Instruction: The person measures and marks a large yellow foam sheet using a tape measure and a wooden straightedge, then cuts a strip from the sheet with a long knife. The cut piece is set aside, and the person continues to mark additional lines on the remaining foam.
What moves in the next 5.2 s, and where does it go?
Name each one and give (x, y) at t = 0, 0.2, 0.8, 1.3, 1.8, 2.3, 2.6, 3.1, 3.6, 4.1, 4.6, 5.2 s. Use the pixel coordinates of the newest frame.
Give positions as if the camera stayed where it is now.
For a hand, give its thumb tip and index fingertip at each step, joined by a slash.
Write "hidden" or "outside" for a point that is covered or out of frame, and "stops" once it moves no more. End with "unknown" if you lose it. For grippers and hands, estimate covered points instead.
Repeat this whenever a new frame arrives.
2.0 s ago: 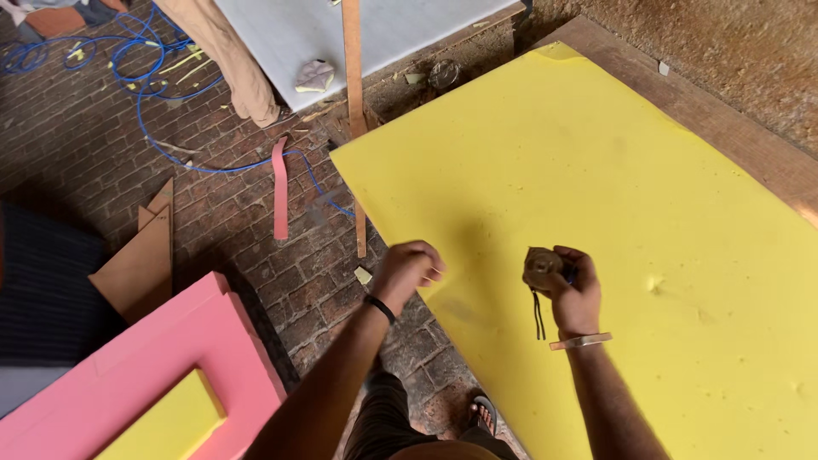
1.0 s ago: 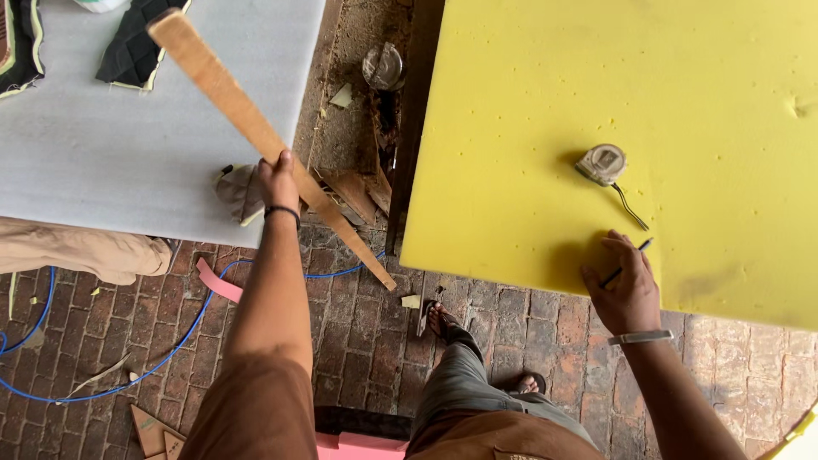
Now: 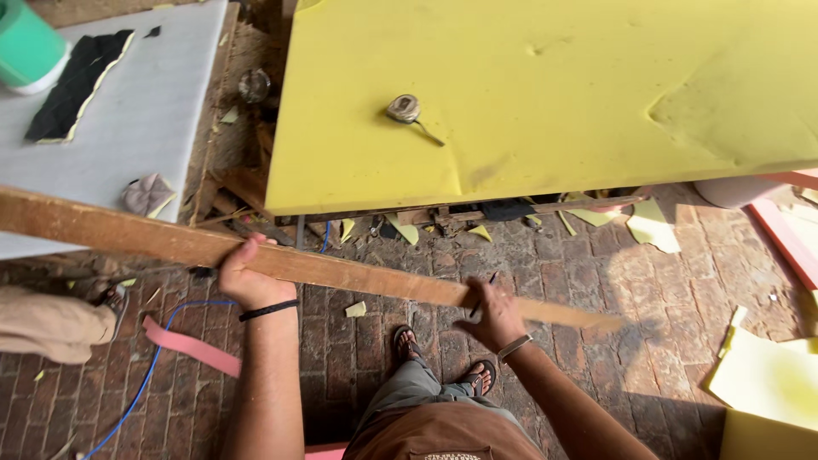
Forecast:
long wooden straightedge: (351, 276) (405, 229) (484, 200) (463, 199) (468, 201) (475, 198) (479, 197) (471, 197) (467, 188) (464, 189) (483, 192) (474, 194)
dark blue pen: (484, 294) (533, 220) (543, 179) (593, 175) (593, 177) (601, 177) (605, 178) (603, 172) (594, 168) (592, 165) (511, 185) (393, 209)
left hand: (249, 244)/(247, 235) (253, 199)/(253, 197) (294, 204)/(289, 230) (258, 198)/(256, 201) (259, 196)/(258, 198) (265, 202)/(264, 202) (267, 199)/(266, 199) (258, 197)/(251, 202) (336, 186)/(330, 178) (331, 188)/(326, 181) (339, 187)/(334, 181) (349, 191)/(352, 177)
right hand: (461, 314)/(471, 278) (500, 240)/(500, 221) (523, 205)/(521, 176) (574, 192)/(572, 175) (573, 196)/(572, 177) (584, 195)/(580, 179) (584, 195)/(582, 181) (576, 188)/(582, 170) (571, 189)/(576, 164) (570, 185)/(570, 166) (515, 172)/(497, 178) (406, 210)/(401, 206)

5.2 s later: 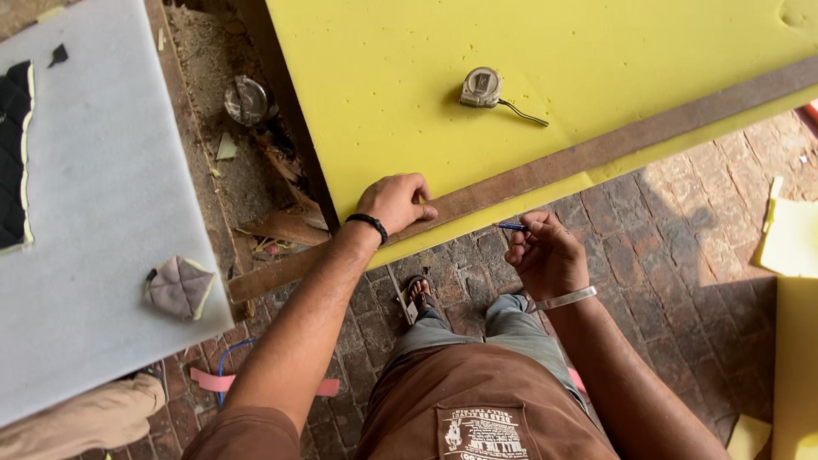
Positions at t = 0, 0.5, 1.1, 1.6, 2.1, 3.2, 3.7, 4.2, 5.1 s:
long wooden straightedge: (562, 164) (540, 171) (567, 154) (563, 157) (508, 194) (491, 198) (498, 190) (473, 206) (585, 138)
dark blue pen: (518, 227) (551, 234) (598, 189) (638, 181) (560, 206) (511, 239) (566, 186) (294, 307) (549, 265)
left hand: (434, 217)/(426, 197) (424, 199)/(485, 186) (418, 214)/(487, 182) (417, 212)/(485, 184) (405, 226)/(477, 196) (425, 208)/(469, 193) (451, 199)/(466, 193) (401, 222)/(471, 197) (530, 171)/(540, 134)
right hand: (538, 225)/(528, 222) (571, 232)/(560, 229) (614, 193)/(604, 190) (643, 178)/(642, 169) (556, 201)/(563, 197) (504, 245)/(513, 240) (558, 186)/(565, 186) (288, 314)/(302, 302) (547, 281)/(553, 266)

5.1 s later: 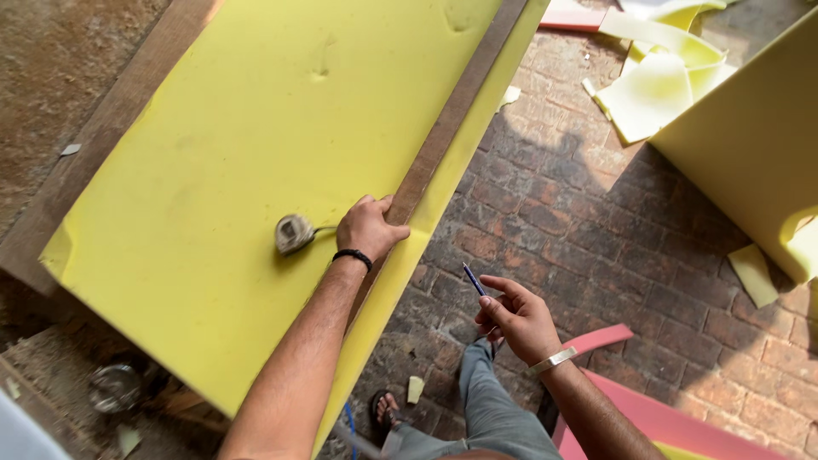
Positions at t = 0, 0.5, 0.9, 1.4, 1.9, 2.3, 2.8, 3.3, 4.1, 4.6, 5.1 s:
long wooden straightedge: (419, 176) (442, 94) (442, 93) (471, 77) (466, 70) (474, 55) (472, 56) (462, 67) (463, 68) (469, 57) (467, 56)
dark blue pen: (478, 286) (525, 187) (521, 65) (505, 24) (496, 18) outside (503, 1) (499, 1) (500, 9) (504, 1) (501, 1)
left hand: (404, 231)/(389, 198) (423, 162)/(403, 136) (436, 123)/(414, 125) (402, 191)/(382, 192) (398, 237)/(362, 229) (398, 239)/(375, 223) (407, 226)/(375, 218) (415, 160)/(372, 177) (411, 175)/(379, 179) (413, 197)/(391, 187) (410, 199)/(386, 187)
right hand: (486, 301)/(482, 282) (513, 198)/(511, 194) (510, 78)/(502, 67) (504, 35)/(482, 25) (500, 22)/(482, 13) (507, 14)/(489, 6) (505, 17)/(486, 9) stops

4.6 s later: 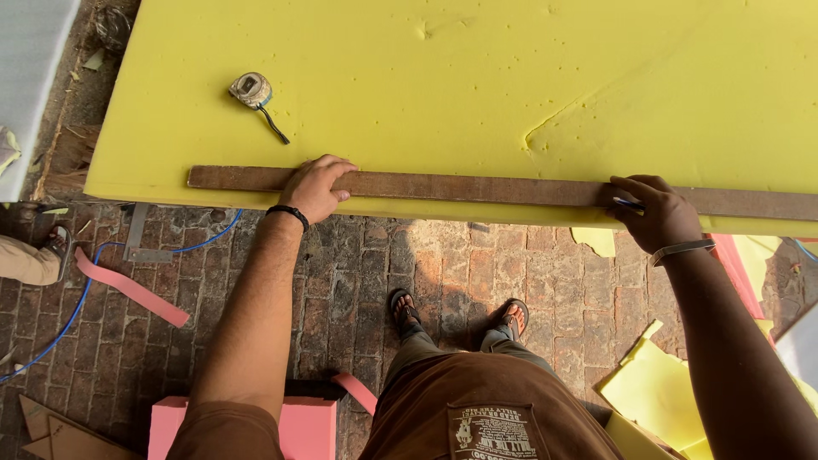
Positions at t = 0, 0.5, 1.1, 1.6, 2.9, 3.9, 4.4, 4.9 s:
dark blue pen: (629, 203) (628, 200) (626, 201) (535, 210) (399, 202) (444, 205) (404, 207) (468, 201)
left hand: (349, 196)/(356, 170) (350, 194)/(355, 166) (348, 193)/(355, 166) (385, 186)/(353, 140) (386, 188)/(337, 124) (385, 186)/(335, 136) (391, 189)/(334, 134) (390, 182)/(334, 129)
right hand: (611, 209)/(613, 182) (612, 206)/(613, 179) (610, 207)/(612, 180) (545, 224)/(548, 219) (412, 202)/(405, 204) (458, 204)/(450, 198) (416, 210)/(409, 202) (486, 201)/(476, 202)

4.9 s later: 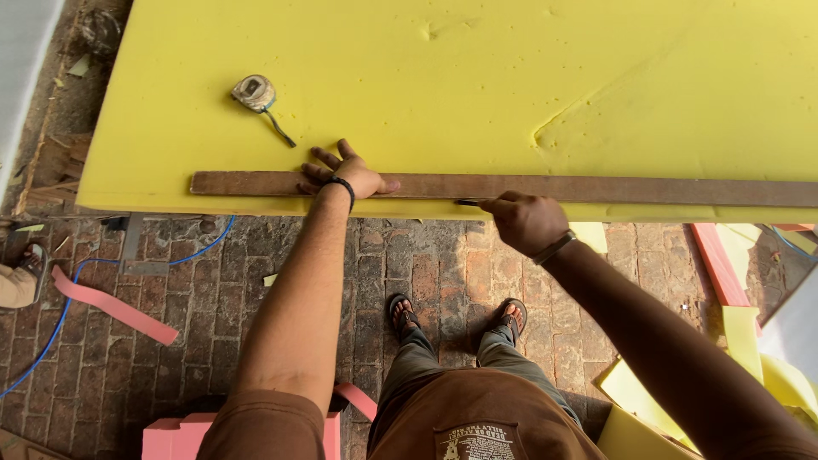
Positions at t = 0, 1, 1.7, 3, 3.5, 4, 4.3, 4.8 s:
long wooden straightedge: (537, 189) (652, 184) (687, 190) (728, 189) (762, 182) (710, 180) (718, 180) (717, 178)
dark blue pen: (477, 202) outside outside hidden hidden outside outside outside
left hand: (397, 187)/(339, 137) (582, 196)/(580, 162) (666, 209)/(662, 173) (505, 201)/(500, 172) (546, 189)/(527, 162) (622, 185)/(593, 174) (614, 183)/(591, 174) (604, 181)/(586, 172)
right hand: (495, 201)/(484, 203) (769, 244)/(768, 239) outside unknown

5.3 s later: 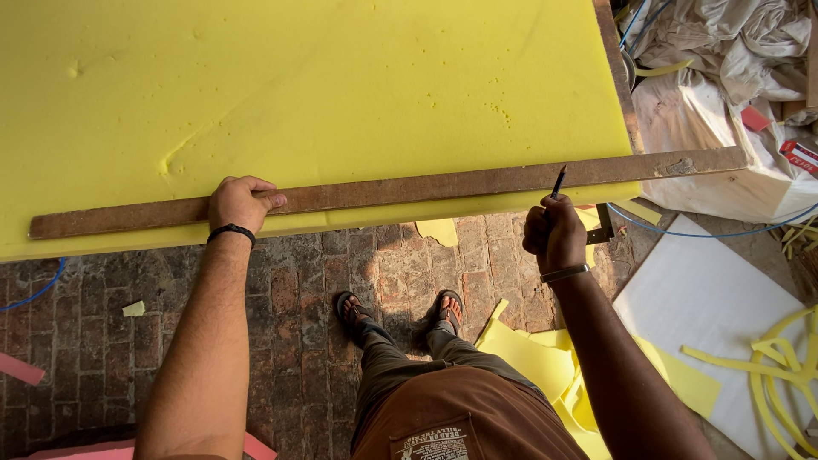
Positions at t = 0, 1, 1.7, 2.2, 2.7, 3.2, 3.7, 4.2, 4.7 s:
long wooden straightedge: (390, 190) (409, 194) (381, 195) (382, 194) (396, 205) (402, 207) (400, 204) (400, 204) (393, 204)
dark blue pen: (557, 185) (294, 233) (273, 220) (344, 213) (296, 224) (502, 214) (584, 206) (644, 207) (594, 201)
left hand: (285, 201)/(273, 194) (256, 207)/(223, 190) (259, 208)/(225, 172) (262, 208)/(227, 172) (300, 211)/(272, 196) (304, 209)/(289, 196) (439, 206)/(413, 196) stops
right hand: (546, 199)/(548, 204) (310, 237)/(303, 228) (286, 220)/(285, 213) (352, 211)/(352, 210) (308, 227)/(305, 223) (515, 217)/(508, 211) (610, 212)/(598, 203) (663, 212)/(658, 202) (617, 207)/(609, 198)

